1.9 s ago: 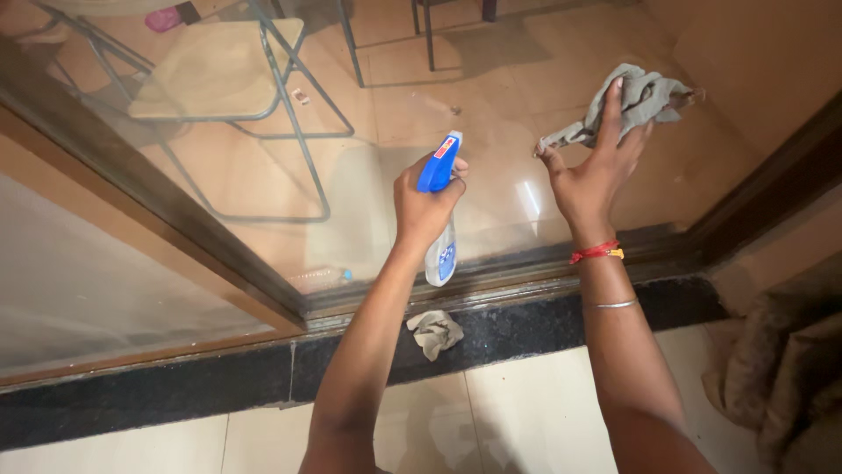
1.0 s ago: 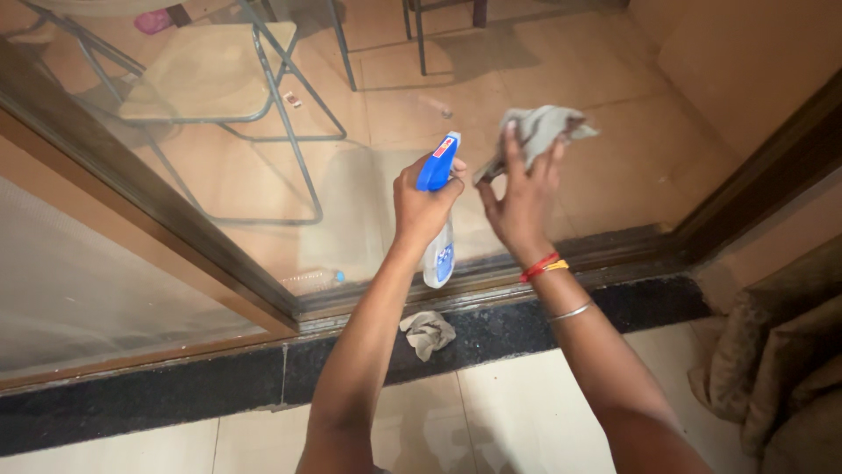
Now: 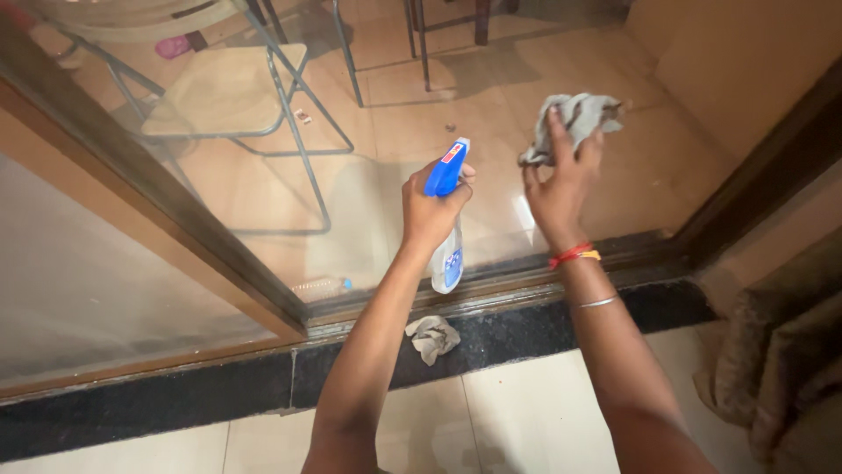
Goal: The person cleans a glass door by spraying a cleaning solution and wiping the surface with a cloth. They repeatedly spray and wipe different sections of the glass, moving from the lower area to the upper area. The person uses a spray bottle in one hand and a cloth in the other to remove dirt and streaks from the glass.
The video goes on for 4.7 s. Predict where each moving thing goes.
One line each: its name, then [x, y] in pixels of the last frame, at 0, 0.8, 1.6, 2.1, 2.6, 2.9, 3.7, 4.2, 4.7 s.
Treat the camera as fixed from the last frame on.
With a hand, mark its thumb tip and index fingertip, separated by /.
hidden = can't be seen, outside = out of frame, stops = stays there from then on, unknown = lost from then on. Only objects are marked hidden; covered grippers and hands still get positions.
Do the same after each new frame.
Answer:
grey cleaning cloth: [572, 124] [567, 114] [581, 115] [570, 123] [596, 118] [564, 120] [569, 114] [610, 112] [628, 120]
left hand: [466, 186]/[466, 170] [471, 189]/[473, 173] [474, 191]/[476, 176] [475, 192]/[477, 177] [476, 192]/[477, 178] [473, 193]/[475, 178] [485, 187]/[487, 173] [484, 189]/[486, 175] [485, 194]/[486, 182]
right hand: [527, 166]/[554, 112] [519, 162]/[545, 103] [522, 160]/[563, 104] [517, 164]/[543, 111] [535, 153]/[584, 101] [515, 164]/[533, 113] [520, 166]/[536, 112] [558, 150]/[605, 93] [585, 153]/[621, 101]

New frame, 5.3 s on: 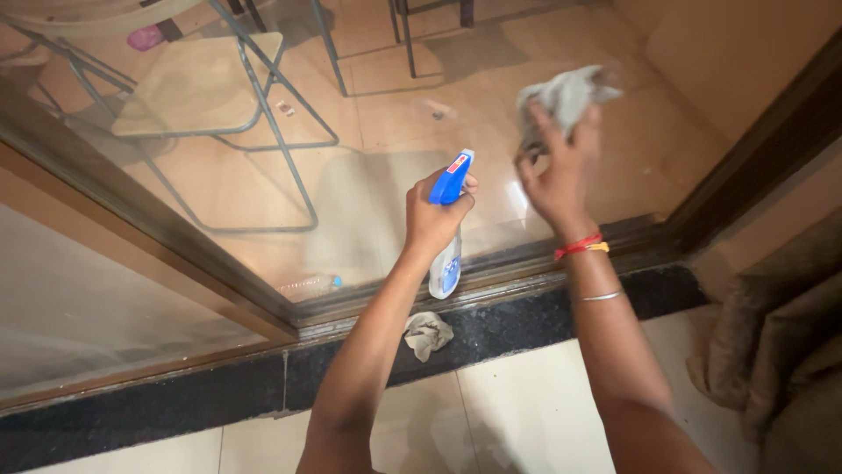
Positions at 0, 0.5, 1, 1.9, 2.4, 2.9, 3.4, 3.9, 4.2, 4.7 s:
clear spray bottle with blue nozzle: [447, 224] [448, 225] [448, 225] [445, 227] [447, 226] [452, 220] [427, 213] [409, 207] stops
grey cleaning cloth: [563, 104] [579, 110] [598, 109] [593, 109] [604, 110] [568, 103] [484, 120] [513, 106] [546, 96] [456, 123]
left hand: [468, 194]/[470, 181] [471, 195]/[473, 181] [471, 197]/[474, 184] [469, 200]/[471, 186] [471, 197]/[473, 182] [475, 191]/[476, 176] [438, 186]/[434, 168] [418, 182]/[414, 161] [427, 182]/[424, 163] [422, 182]/[415, 164]
right hand: [526, 158]/[535, 105] [531, 156]/[560, 97] [557, 144]/[590, 88] [554, 148]/[584, 93] [563, 141]/[601, 84] [529, 150]/[543, 93] [469, 182]/[454, 135] [474, 169]/[480, 111] [496, 152]/[526, 87] [432, 195]/[417, 142]

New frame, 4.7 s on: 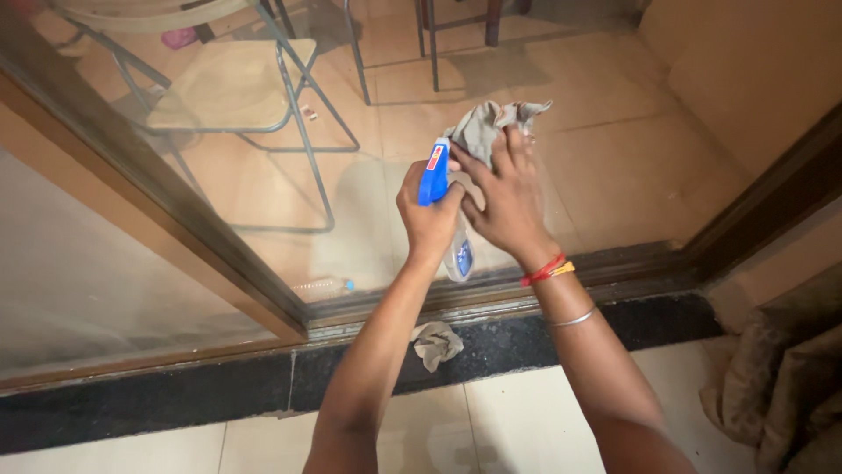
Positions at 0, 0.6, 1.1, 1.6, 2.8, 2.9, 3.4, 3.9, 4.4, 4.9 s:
clear spray bottle with blue nozzle: [446, 211] [452, 212] [462, 215] [463, 213] [458, 218] [455, 221] [459, 221] stops
grey cleaning cloth: [492, 130] [539, 120] [621, 125] [612, 124] [603, 125] [599, 128] [617, 126] [618, 125] [553, 122] [559, 127]
left hand: [455, 184]/[450, 167] [464, 188]/[463, 172] [477, 193]/[480, 175] [480, 193]/[483, 176] [476, 196]/[478, 178] [472, 196]/[474, 179] [476, 199]/[479, 182] stops
right hand: [462, 198]/[453, 146] [494, 179]/[509, 119] [576, 157]/[619, 98] [566, 154]/[601, 99] [553, 162]/[595, 101] [555, 162]/[600, 100] [569, 156]/[619, 98] [568, 160]/[603, 101] [516, 172]/[531, 117] [512, 177]/[537, 116]

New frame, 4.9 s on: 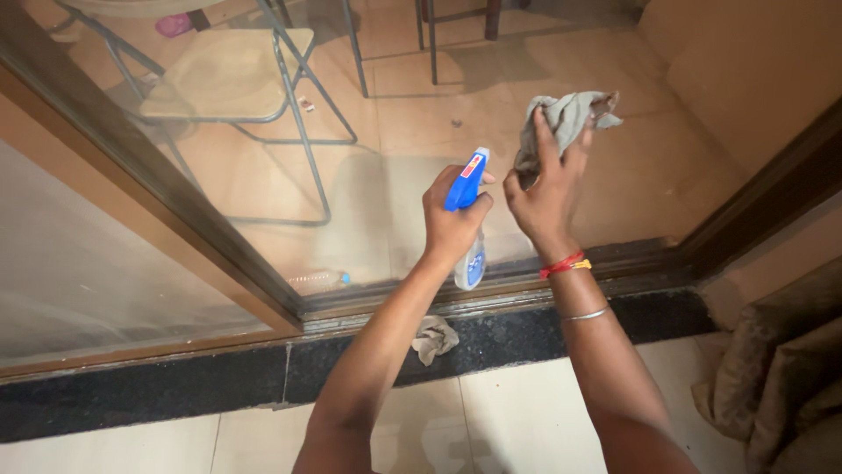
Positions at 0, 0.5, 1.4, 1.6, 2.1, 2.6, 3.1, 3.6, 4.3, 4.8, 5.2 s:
grey cleaning cloth: [562, 124] [579, 128] [605, 118] [630, 120] [604, 120] [584, 124] stops
left hand: [484, 197]/[487, 179] [487, 199]/[489, 180] [492, 200]/[496, 183] [492, 201]/[495, 184] [493, 200]/[496, 184] [491, 200]/[494, 182] [489, 200]/[493, 182] [489, 201]/[493, 185] [491, 203]/[495, 187] [495, 204]/[498, 187] [500, 206]/[504, 190]
right hand: [514, 174]/[540, 112] [531, 168]/[567, 108] [563, 160]/[592, 104] [581, 154]/[623, 97] [555, 161]/[590, 101] [534, 169]/[565, 110] [544, 165]/[580, 106] stops

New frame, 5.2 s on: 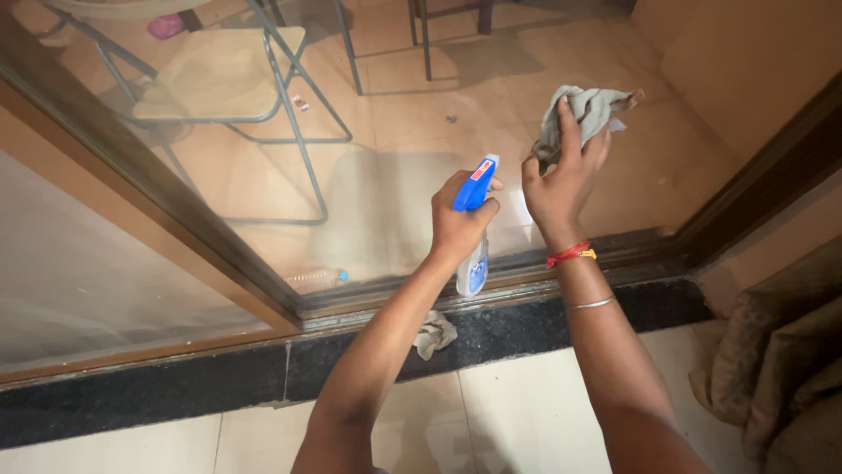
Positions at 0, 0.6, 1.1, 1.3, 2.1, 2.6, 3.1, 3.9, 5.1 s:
clear spray bottle with blue nozzle: [472, 224] [473, 221] [443, 203] [441, 203] [441, 202] [442, 202] [443, 205] [460, 215] [434, 200]
grey cleaning cloth: [579, 118] [624, 113] [518, 122] [563, 108] [555, 125] [480, 197] [551, 145] [498, 164] [553, 137]
left hand: [492, 202]/[495, 186] [491, 199]/[494, 182] [453, 178]/[453, 160] [452, 177]/[450, 162] [452, 176]/[450, 160] [456, 179]/[455, 163] [455, 181]/[456, 165] [475, 188]/[471, 164] [444, 174]/[440, 157]
right hand: [534, 160]/[565, 102] [571, 146]/[622, 92] [479, 187]/[481, 129] [520, 161]/[533, 99] [539, 160]/[540, 113] [499, 209]/[481, 168] [563, 162]/[566, 116] [484, 189]/[488, 142] [522, 163]/[518, 132]

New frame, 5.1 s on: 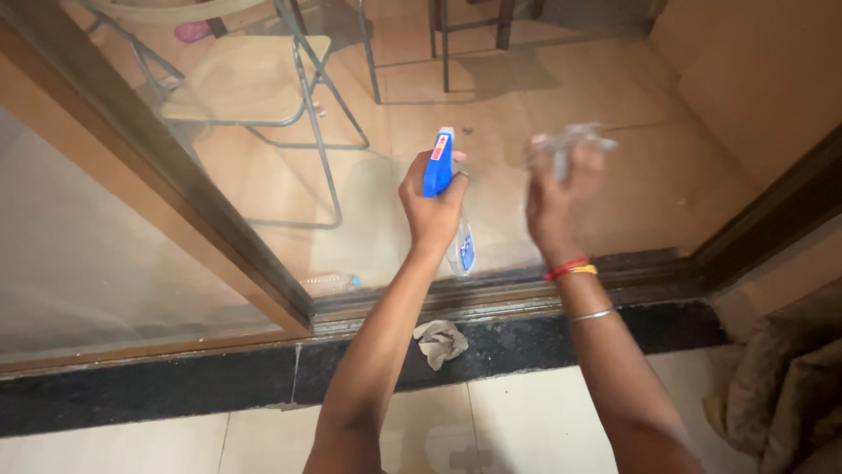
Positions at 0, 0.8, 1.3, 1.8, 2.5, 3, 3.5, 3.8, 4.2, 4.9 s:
clear spray bottle with blue nozzle: [450, 203] [471, 213] [477, 219] [477, 220] [482, 223] [482, 224] [484, 229] [486, 231] [490, 232] [494, 235]
grey cleaning cloth: [571, 147] [591, 147] [636, 155] [560, 140] [651, 163] [605, 105] [692, 131] [675, 143] [645, 102] [648, 110]
left hand: [461, 177]/[458, 161] [485, 190]/[487, 175] [492, 197]/[495, 182] [495, 199]/[497, 183] [499, 202]/[502, 186] [499, 203]/[503, 188] [503, 208]/[507, 193] [505, 210]/[510, 196] [510, 211]/[513, 197] [514, 214]/[519, 200]
right hand: [539, 171]/[537, 141] [583, 162]/[586, 132] [627, 155]/[659, 133] [525, 168]/[523, 140] [642, 153]/[660, 139] [533, 163]/[589, 104] [626, 148]/[700, 122] [614, 152]/[683, 133] [571, 146]/[637, 98] [572, 153]/[638, 108]

